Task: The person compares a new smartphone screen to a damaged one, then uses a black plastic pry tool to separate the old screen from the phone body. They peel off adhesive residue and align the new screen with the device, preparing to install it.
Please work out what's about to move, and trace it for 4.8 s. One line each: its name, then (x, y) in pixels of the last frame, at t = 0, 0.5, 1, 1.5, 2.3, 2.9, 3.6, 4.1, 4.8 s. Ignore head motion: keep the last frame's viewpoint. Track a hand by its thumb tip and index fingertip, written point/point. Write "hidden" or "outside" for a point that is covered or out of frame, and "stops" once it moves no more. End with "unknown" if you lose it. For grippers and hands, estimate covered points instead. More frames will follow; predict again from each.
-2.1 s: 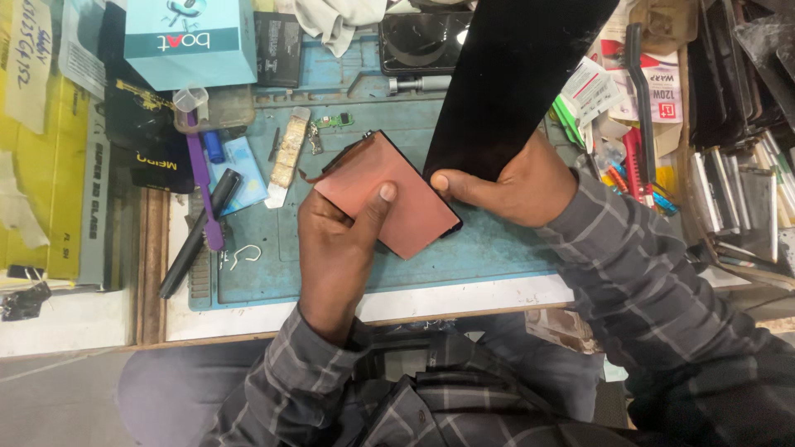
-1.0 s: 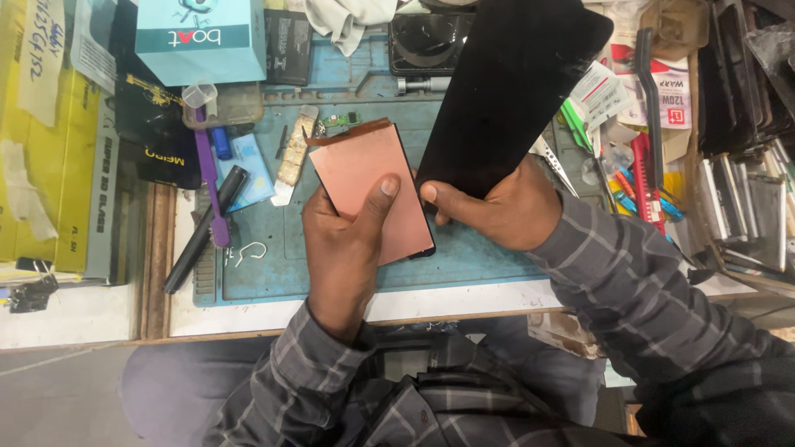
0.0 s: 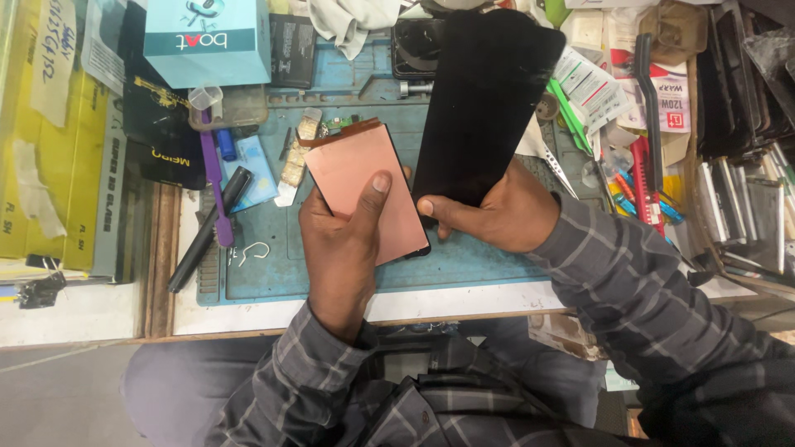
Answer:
long black plastic pry sheet: (484, 109) (504, 95) (513, 89) (528, 80) (519, 90) (523, 85) (500, 99) (484, 106) (481, 116)
left hand: (381, 176)/(384, 165) (389, 180)/(394, 170) (389, 178)/(394, 169) (387, 178)/(392, 162) (396, 181)/(403, 172) (392, 181)/(399, 171) (388, 182)/(393, 171) (384, 179)/(392, 173) (376, 179)/(384, 173)
right hand: (422, 209)/(426, 201) (426, 186)/(426, 181) (431, 183)/(434, 184) (439, 175)/(437, 173) (434, 183)/(436, 184) (434, 181)/(438, 179) (430, 197)/(437, 195) (425, 206)/(424, 192) (427, 208)/(423, 202)

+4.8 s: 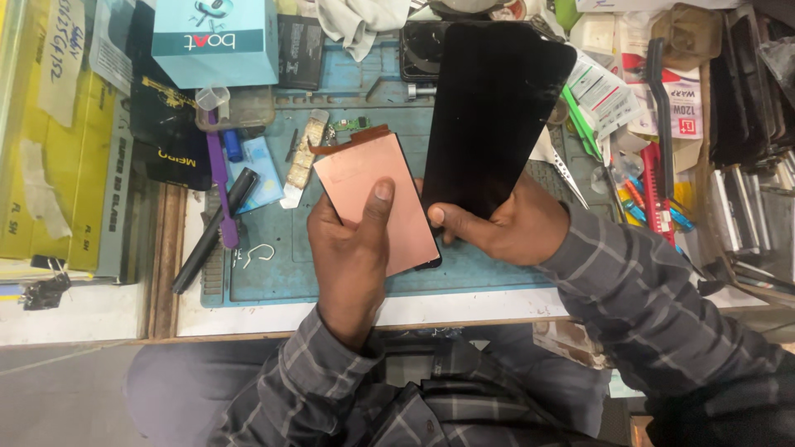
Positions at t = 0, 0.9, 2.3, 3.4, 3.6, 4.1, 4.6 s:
copper-backed phone screen with orange flex cable: (376, 202) (380, 201) (378, 200) (379, 196) (383, 195) (394, 171) (398, 156)
long black plastic pry sheet: (492, 122) (493, 115) (489, 112) (505, 102) (498, 82) (526, 70) (543, 70)
left hand: (385, 184)/(393, 178) (397, 185)/(399, 174) (397, 184)/(402, 182) (398, 183)/(404, 178) (399, 179)/(407, 173) (410, 154)/(414, 141) (419, 133)/(417, 127)
right hand: (436, 214)/(431, 207) (441, 199)/(445, 201) (438, 186)/(439, 195) (437, 186)/(437, 191) (438, 181)/(440, 182) (453, 171)/(457, 174) (453, 161)/(458, 157)

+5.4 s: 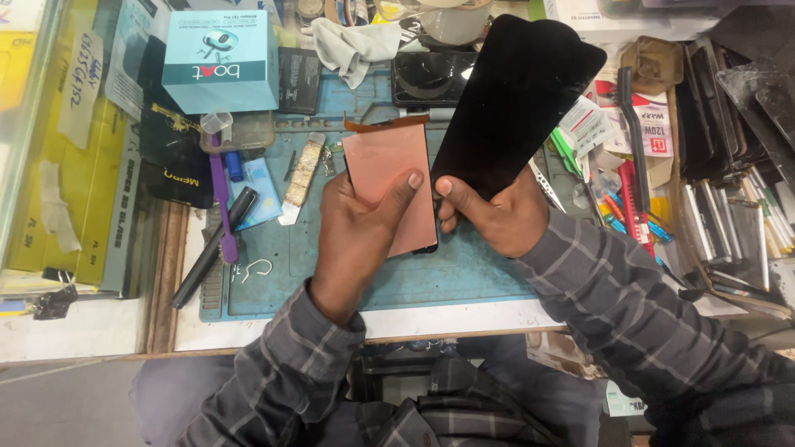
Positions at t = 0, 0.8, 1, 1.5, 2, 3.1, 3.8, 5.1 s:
copper-backed phone screen with orange flex cable: (390, 189) (373, 195) (382, 199) (380, 204) (377, 203) (394, 210) (400, 213) (399, 217)
long black plastic pry sheet: (514, 109) (486, 97) (499, 109) (501, 111) (489, 115) (503, 122) (500, 121) (533, 108)
left hand: (415, 176)/(421, 171) (388, 180)/(392, 167) (392, 185)/(394, 171) (390, 188)/(394, 172) (396, 186)/(400, 174) (403, 202)/(359, 146) (431, 232)/(350, 140) (422, 220)/(428, 204)
right hand: (441, 182)/(444, 182) (448, 186)/(441, 188) (439, 197)/(434, 192) (435, 198)/(433, 196) (438, 198)/(438, 181) (445, 206)/(445, 207) (448, 212)/(444, 206) (454, 186)/(451, 186)

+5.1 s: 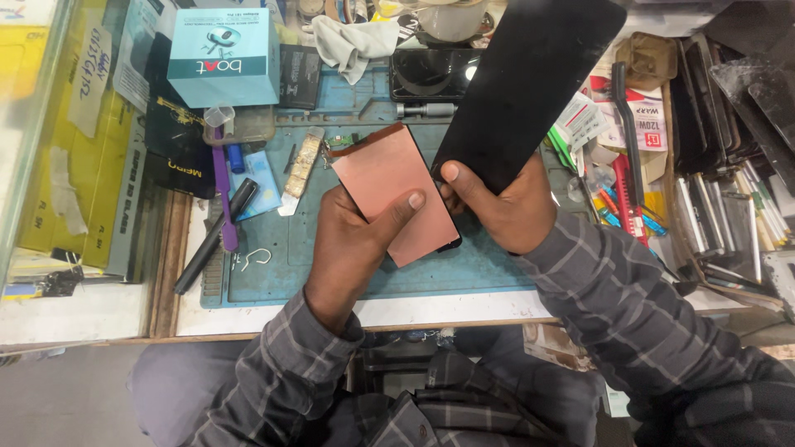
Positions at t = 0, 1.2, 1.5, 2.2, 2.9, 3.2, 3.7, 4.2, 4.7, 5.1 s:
copper-backed phone screen with orange flex cable: (395, 195) (393, 207) (391, 203) (383, 195) (402, 166) (393, 148) (404, 172) (397, 209) (391, 222) (390, 224)
long black plastic pry sheet: (527, 89) (513, 111) (507, 95) (492, 88) (545, 62) (566, 50) (664, 34) (548, 56) (513, 93) (513, 89)
left hand: (418, 198)/(423, 183) (421, 199)/(422, 188) (415, 195)/(419, 186) (390, 177)/(390, 156) (411, 194)/(408, 173) (389, 176)/(379, 163) (396, 199)/(385, 157) (382, 195)/(377, 186) (386, 194)/(382, 156) (383, 194)/(385, 161)
right hand: (450, 166)/(447, 167) (440, 181)/(438, 180) (441, 179)/(442, 182) (443, 170)/(436, 177) (466, 138)/(457, 152) (488, 130)/(478, 132) (551, 87)/(546, 76) (484, 143)/(474, 150) (440, 180)/(438, 178) (442, 179)/(439, 173)

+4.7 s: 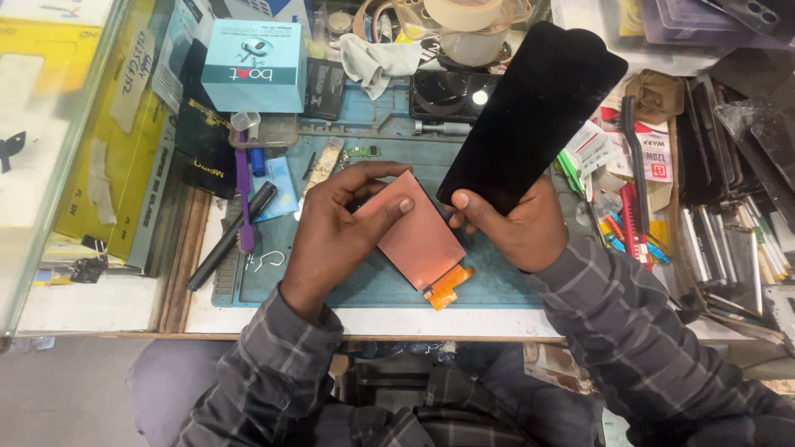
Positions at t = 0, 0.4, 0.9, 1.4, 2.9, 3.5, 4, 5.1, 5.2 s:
long black plastic pry sheet: (532, 119) (531, 116) (553, 128) (561, 132) (539, 123) (542, 122) (535, 128) (521, 123) (520, 125)
left hand: (407, 205)/(405, 169) (406, 204)/(408, 174) (420, 214)/(423, 182) (427, 218)/(430, 186) (422, 209)/(425, 184) (419, 206)/(418, 188) (425, 211)/(425, 191) (424, 208)/(422, 192) (419, 206)/(419, 191)

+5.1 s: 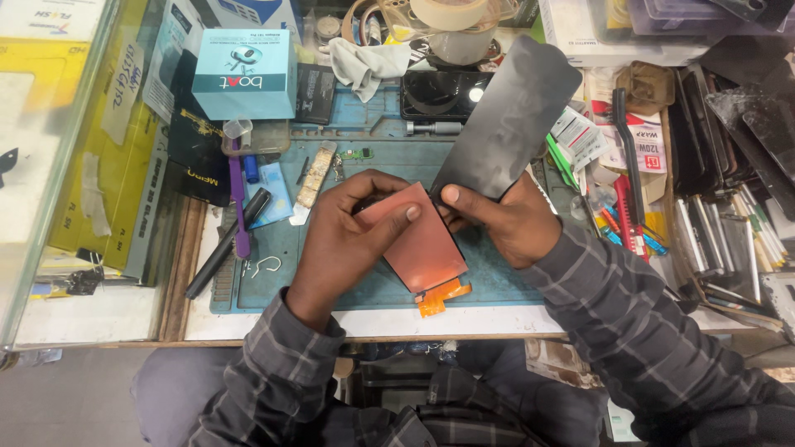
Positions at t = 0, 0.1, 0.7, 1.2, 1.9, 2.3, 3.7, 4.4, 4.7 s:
copper-backed phone screen with orange flex cable: (411, 238) (410, 237) (404, 242) (405, 256) (394, 260) stops
long black plastic pry sheet: (507, 122) (507, 124) (510, 125) (508, 124) (482, 143) (483, 136) (492, 132) (492, 130) (498, 123)
left hand: (414, 211)/(412, 195) (409, 209)/(409, 193) (392, 205)/(397, 175) (385, 218)/(374, 200) (432, 207)/(419, 201) (393, 195)/(391, 191) outside outside outside
right hand: (449, 192)/(447, 184) (455, 184)/(452, 181) (468, 174)/(463, 171) (463, 176)/(459, 178) (446, 193)/(434, 196) (438, 196)/(428, 197) (448, 189)/(437, 191) stops

